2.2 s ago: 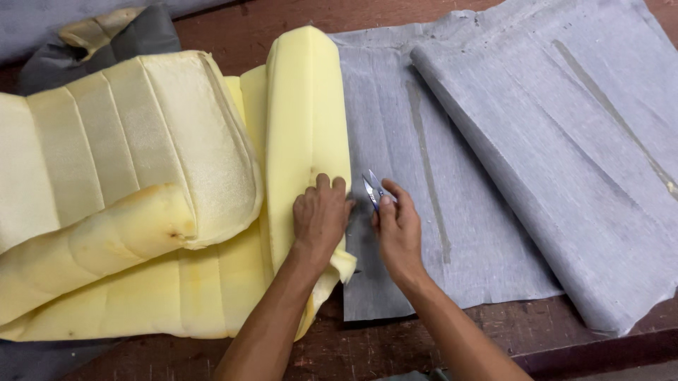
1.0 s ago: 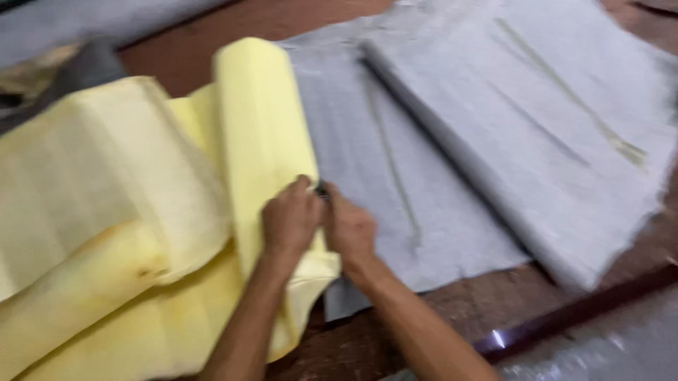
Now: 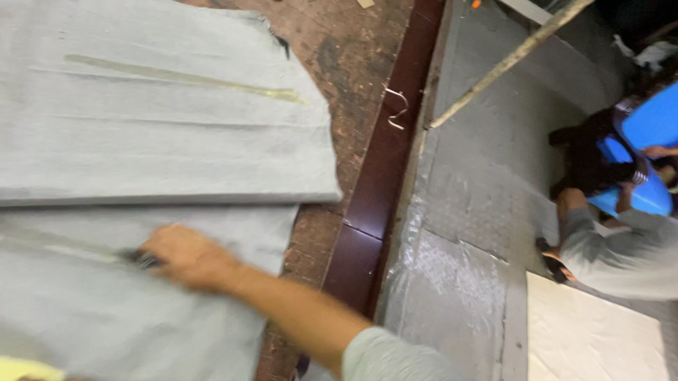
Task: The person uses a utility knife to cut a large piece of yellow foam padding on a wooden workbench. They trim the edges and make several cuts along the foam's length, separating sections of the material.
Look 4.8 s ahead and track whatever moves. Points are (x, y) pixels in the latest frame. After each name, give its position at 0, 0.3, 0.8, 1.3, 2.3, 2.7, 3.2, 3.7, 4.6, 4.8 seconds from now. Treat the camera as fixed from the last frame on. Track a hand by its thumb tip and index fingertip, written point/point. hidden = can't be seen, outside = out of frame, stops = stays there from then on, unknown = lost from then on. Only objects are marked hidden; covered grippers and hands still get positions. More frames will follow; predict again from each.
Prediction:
blue-handled thread snips: (142, 258) (206, 212) (142, 356) (132, 356) (118, 346) (121, 308) (144, 297) (101, 358) (133, 361) (123, 364)
right hand: (159, 269)/(149, 249) (208, 230)/(204, 206) (147, 367)/(133, 342) (141, 366)/(129, 343) (123, 361)/(121, 326) (107, 330)/(120, 293) (135, 314)/(142, 284) outside/(104, 345) (144, 371)/(129, 346) (128, 373)/(116, 347)

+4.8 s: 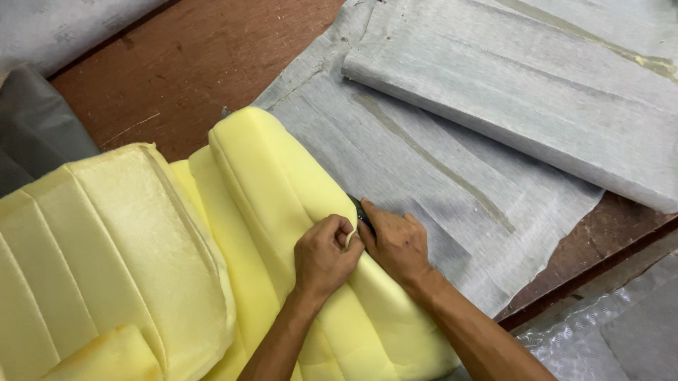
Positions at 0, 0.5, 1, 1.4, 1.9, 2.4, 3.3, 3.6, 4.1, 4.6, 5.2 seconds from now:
blue-handled thread snips: (361, 214) (337, 187) (292, 129) (288, 132) (285, 136) (278, 140) (276, 142) (273, 138) (276, 137) (272, 137) (291, 131)
large yellow foam sheet: (284, 249) (281, 246) (274, 253) (274, 244) (290, 251) (293, 258) (293, 257) (293, 258) (295, 258) (294, 260) (304, 273)
left hand: (355, 236)/(346, 234) (352, 259)/(343, 256) (359, 307)/(350, 310) (346, 292)/(334, 296) (286, 154)/(248, 134) (251, 158)/(246, 147) (245, 154)/(243, 145) (248, 158)/(243, 144) (248, 158)/(243, 143) (235, 163)/(232, 150) (212, 191)/(208, 179)
right hand: (359, 223)/(364, 199) (339, 197)/(338, 170) (286, 155)/(295, 119) (281, 152)/(287, 116) (283, 146)/(283, 119) (277, 150)/(276, 122) (279, 152)/(277, 129) (278, 150)/(278, 125) (283, 151)/(280, 127) (278, 152)/(278, 125) (298, 142)/(295, 122)

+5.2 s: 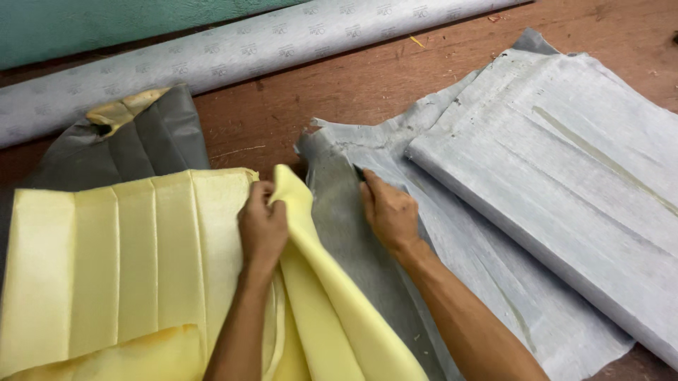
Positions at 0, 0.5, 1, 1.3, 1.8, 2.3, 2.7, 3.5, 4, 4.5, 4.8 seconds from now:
blue-handled thread snips: (360, 174) (404, 218) (449, 200) (507, 173) (391, 329) (386, 336) (386, 342) (408, 297) (378, 345) (379, 350) (383, 353)
large yellow foam sheet: (328, 302) (318, 325) (307, 300) (289, 289) (282, 301) (283, 306) (284, 307) (273, 304) stops
left hand: (277, 202)/(277, 191) (226, 235)/(211, 207) outside/(404, 352) (379, 371)/(374, 351) (370, 349)/(369, 337) (370, 351)/(368, 342) (371, 353)/(369, 340) (357, 362)/(358, 353) (352, 366)/(357, 356) (354, 370)/(357, 361) (351, 374)/(355, 364)
right hand: (363, 184)/(366, 168) (400, 232)/(406, 210) (448, 202)/(463, 185) (496, 182)/(509, 169) (391, 338)/(383, 308) (398, 343)/(388, 327) (401, 346)/(390, 333) (400, 301)/(403, 281) (386, 353)/(380, 339) (388, 356)/(385, 344) (399, 357)/(390, 344)

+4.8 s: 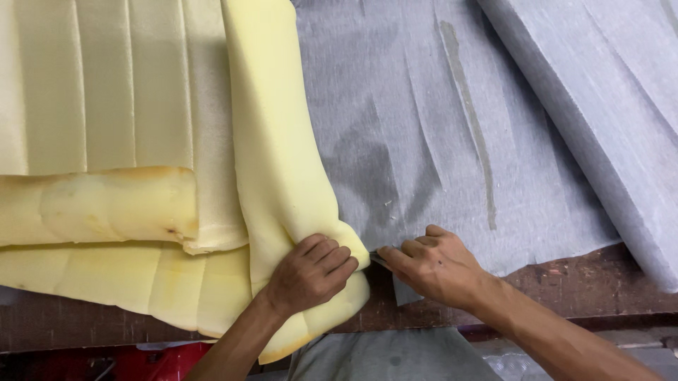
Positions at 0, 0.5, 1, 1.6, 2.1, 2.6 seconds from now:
blue-handled thread snips: (378, 258) (365, 254) (360, 254) (362, 248) (344, 249) (338, 250)
large yellow foam sheet: (275, 193) (264, 192) (264, 192) (252, 185) stops
left hand: (343, 270)/(349, 263) (332, 275)/(335, 265) (329, 275)/(333, 265) (287, 265)/(292, 255) (321, 256)/(317, 241) (313, 257)/(318, 244)
right hand: (393, 265)/(387, 251) (374, 264)/(373, 247) (371, 261)/(373, 252) (370, 254)/(369, 238) (351, 261)/(354, 244) (346, 256)/(358, 251)

